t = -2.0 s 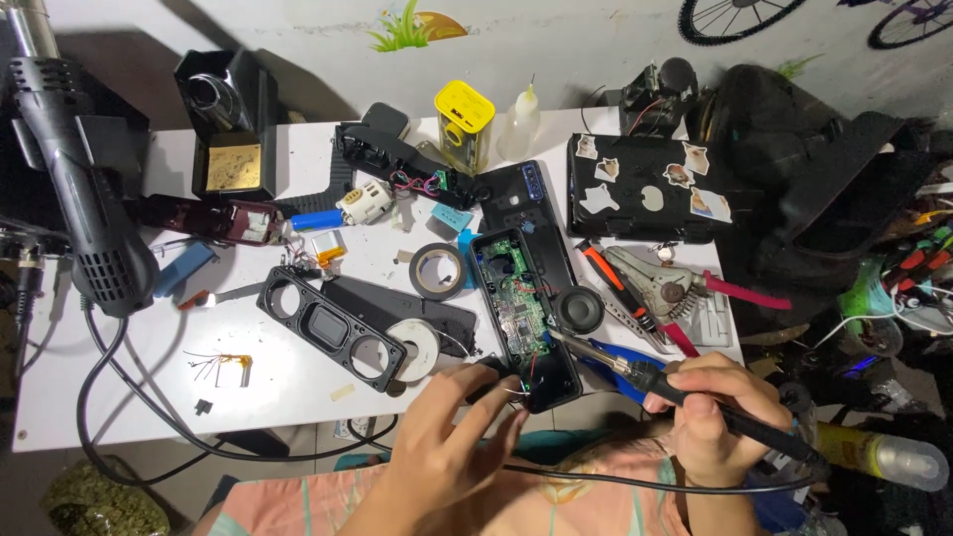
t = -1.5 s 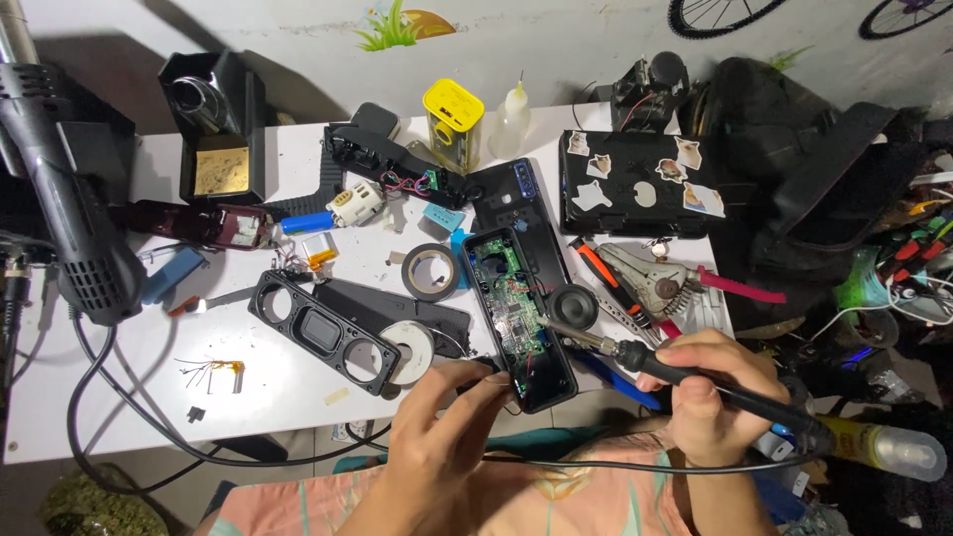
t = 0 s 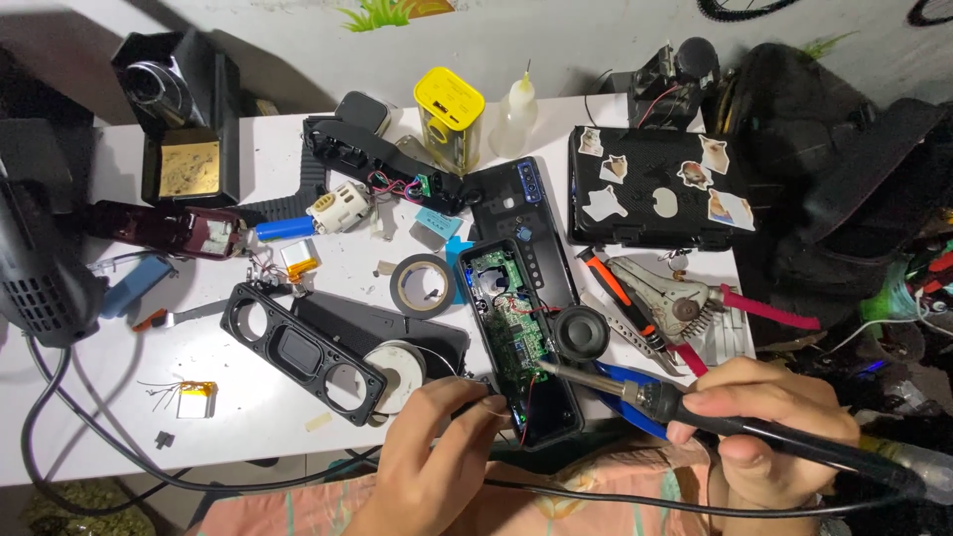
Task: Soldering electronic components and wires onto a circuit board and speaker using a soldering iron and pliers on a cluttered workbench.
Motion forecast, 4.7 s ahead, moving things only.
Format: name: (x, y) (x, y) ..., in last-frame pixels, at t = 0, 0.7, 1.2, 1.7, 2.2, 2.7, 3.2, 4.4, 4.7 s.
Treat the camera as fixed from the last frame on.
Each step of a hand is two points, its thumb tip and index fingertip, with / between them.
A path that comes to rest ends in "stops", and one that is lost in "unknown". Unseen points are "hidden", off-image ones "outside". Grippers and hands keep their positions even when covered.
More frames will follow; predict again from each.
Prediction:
black soldering iron: (715, 420) (704, 432) (692, 409) (692, 403) (692, 402) (692, 402) (703, 370) (673, 321) (676, 324)
left hand: (497, 417)/(490, 402) (496, 407)/(502, 391) stops
right hand: (734, 451)/(689, 400) (698, 413)/(659, 403) (673, 383)/(633, 391) (668, 378)/(630, 386) (666, 377)/(627, 385) (666, 380)/(627, 386) (667, 349)/(633, 363) (626, 307)/(604, 335) (632, 312)/(609, 339)

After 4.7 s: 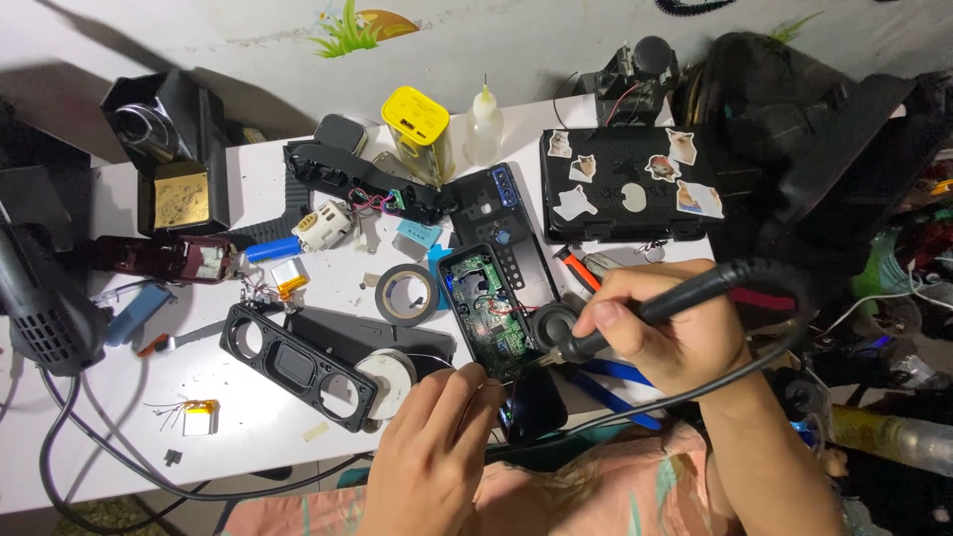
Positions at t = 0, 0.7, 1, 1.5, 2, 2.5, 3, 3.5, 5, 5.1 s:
black soldering iron: (643, 313) (814, 373) (822, 374) (870, 370) (892, 387) (852, 498) outside outside outside outside
small round speaker driver: hidden hidden hidden hidden (464, 415) (468, 409) (456, 431) (464, 443) (482, 452) (482, 452)
left hand: (484, 404)/(492, 387) (472, 406)/(494, 387) (476, 406)/(494, 389) (474, 401)/(494, 387) (457, 420)/(452, 376) (491, 430)/(459, 376) (493, 468)/(454, 401) (489, 475)/(471, 413) (481, 469)/(469, 452) (480, 469)/(468, 452)
right hand: (598, 304)/(585, 331) (898, 420)/(837, 354) (906, 419)/(851, 354) outside/(897, 367) outside/(918, 375) outside/(873, 471) outside outside outside/(635, 526) outside/(635, 527)

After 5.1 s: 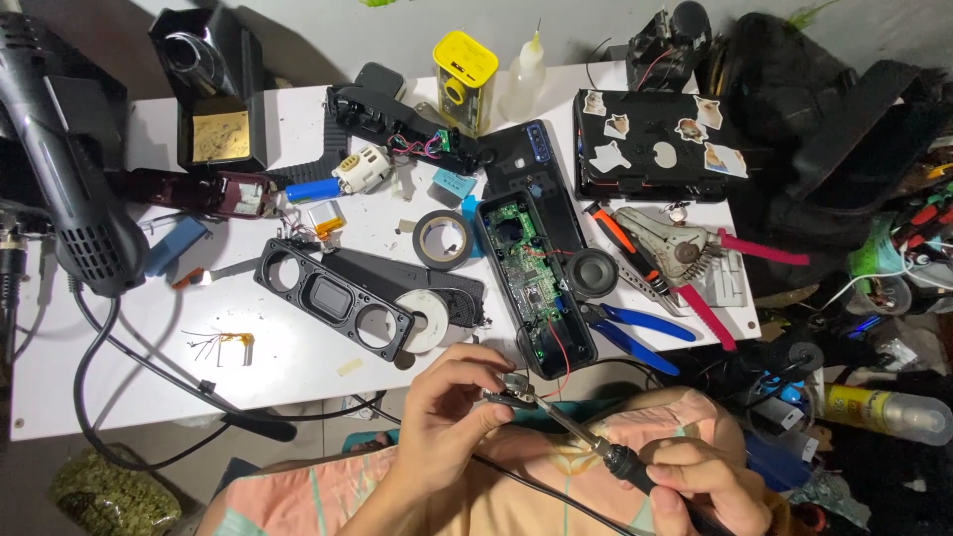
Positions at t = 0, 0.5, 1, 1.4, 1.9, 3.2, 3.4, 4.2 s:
black soldering iron: (640, 476) (639, 475) (637, 472) (638, 474) (633, 473) (618, 472) (611, 468) (601, 470)
small round speaker driver: (512, 390) (513, 389) (513, 386) (514, 387) (510, 388) (480, 395) stops
left hand: (511, 405)/(498, 391) (511, 408)/(497, 397) (510, 408)/(496, 399) (510, 407)/(496, 398) (501, 406)/(489, 397) (475, 408)/(469, 400) (477, 410)/(474, 405) (474, 409)/(474, 409)
right hand: (663, 477)/(655, 465) (665, 477)/(654, 466) (662, 473)/(654, 466) (663, 475)/(655, 467) (659, 475)/(650, 463) (642, 476)/(634, 465) (633, 474)/(625, 459) (627, 478)/(618, 466)

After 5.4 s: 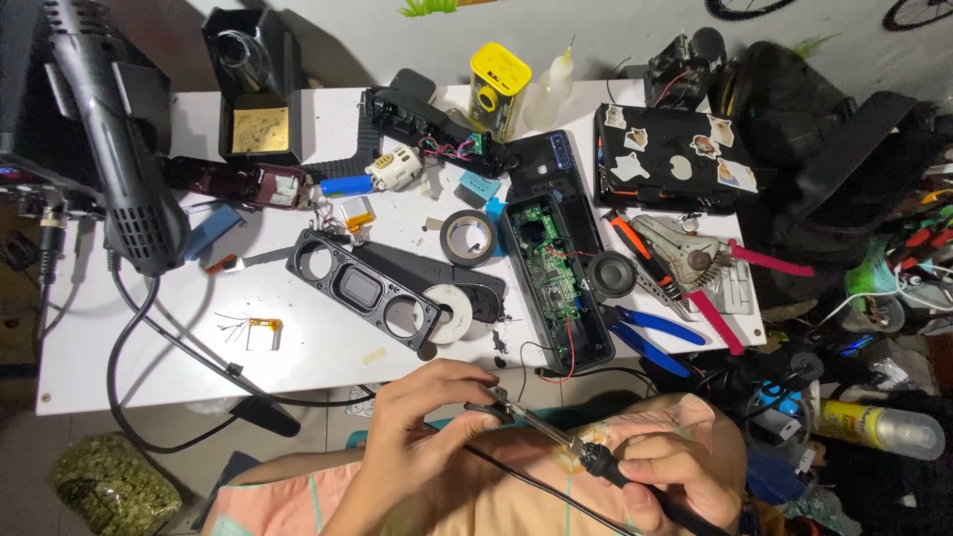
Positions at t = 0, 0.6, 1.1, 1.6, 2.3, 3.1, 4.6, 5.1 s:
black soldering iron: (614, 471) (669, 462) (640, 489) (293, 33) (215, 45) hidden (232, 58) (232, 58)
small round speaker driver: (493, 405) (443, 396) (362, 437) (312, 448) (271, 472) (253, 496) (286, 496) (316, 488)
left hand: (495, 416)/(492, 403) (447, 404)/(439, 387) (364, 450)/(352, 420) (324, 452)/(309, 428) (279, 496)/(257, 432) (254, 528)/(235, 457) (297, 518)/(280, 471) (334, 501)/(318, 468)
right hand: (636, 478)/(623, 465) (685, 481)/(684, 459) (654, 506)/(668, 476) outside (207, 70)/(220, 33) (516, 406)/(515, 422) (434, 460)/(437, 458) (463, 272)/(469, 271)

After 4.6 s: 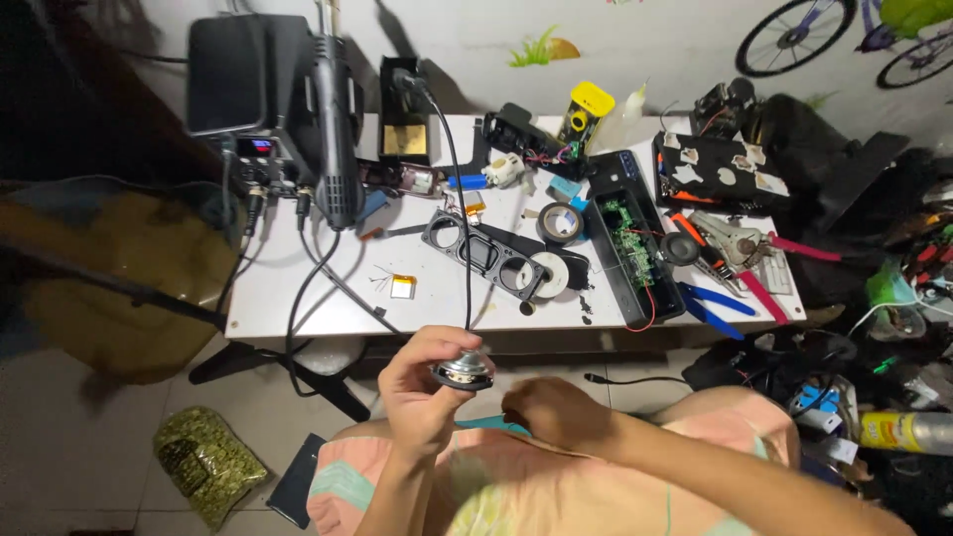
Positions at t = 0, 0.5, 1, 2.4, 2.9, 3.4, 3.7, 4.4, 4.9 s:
small round speaker driver: (465, 369) (484, 362) (511, 376) (499, 327) stops
blue-handled cutting pliers: (710, 305) (710, 305) (710, 305) (829, 391) (788, 429) (769, 431) stops
left hand: (473, 385)/(458, 353) (500, 374)/(492, 346) (523, 385)/(512, 354) outside unknown
right hand: (517, 422)/(518, 422) (572, 237)/(575, 238) (620, 154)/(617, 157) (849, 409)/(835, 375) (819, 435)/(794, 401) (802, 439)/(776, 405) (801, 434)/(779, 403) (812, 447)/(785, 414) (807, 447)/(784, 415)

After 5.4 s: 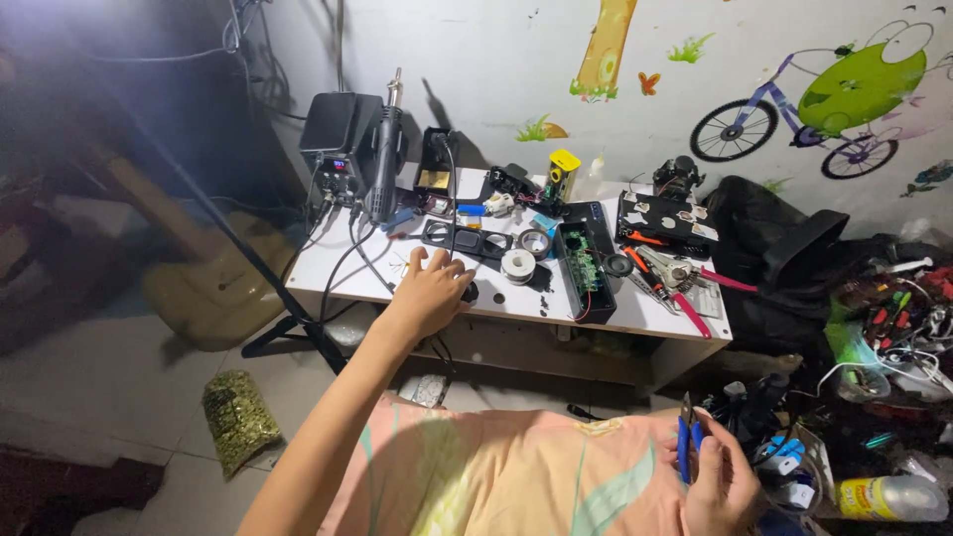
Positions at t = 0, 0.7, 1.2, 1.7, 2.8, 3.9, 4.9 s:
small round speaker driver: (468, 290) (544, 368) (578, 410) (580, 416) (570, 432) (565, 434) (534, 316)
blue-handled cutting pliers: (688, 438) (703, 421) (669, 408) (725, 426) (660, 448) (713, 436) (620, 344)
left hand: (468, 305)/(470, 271) (541, 390)/(544, 345) (576, 442)/(579, 384) (577, 447)/(583, 390) (556, 456)/(569, 407) (559, 448)/(569, 412) (544, 327)/(529, 308)
right hand: (710, 435)/(696, 416) (710, 422)/(688, 418) (687, 416)/(670, 400) (772, 434)/(750, 394) (662, 458)/(645, 436) (737, 431)/(706, 418) (601, 340)/(627, 360)

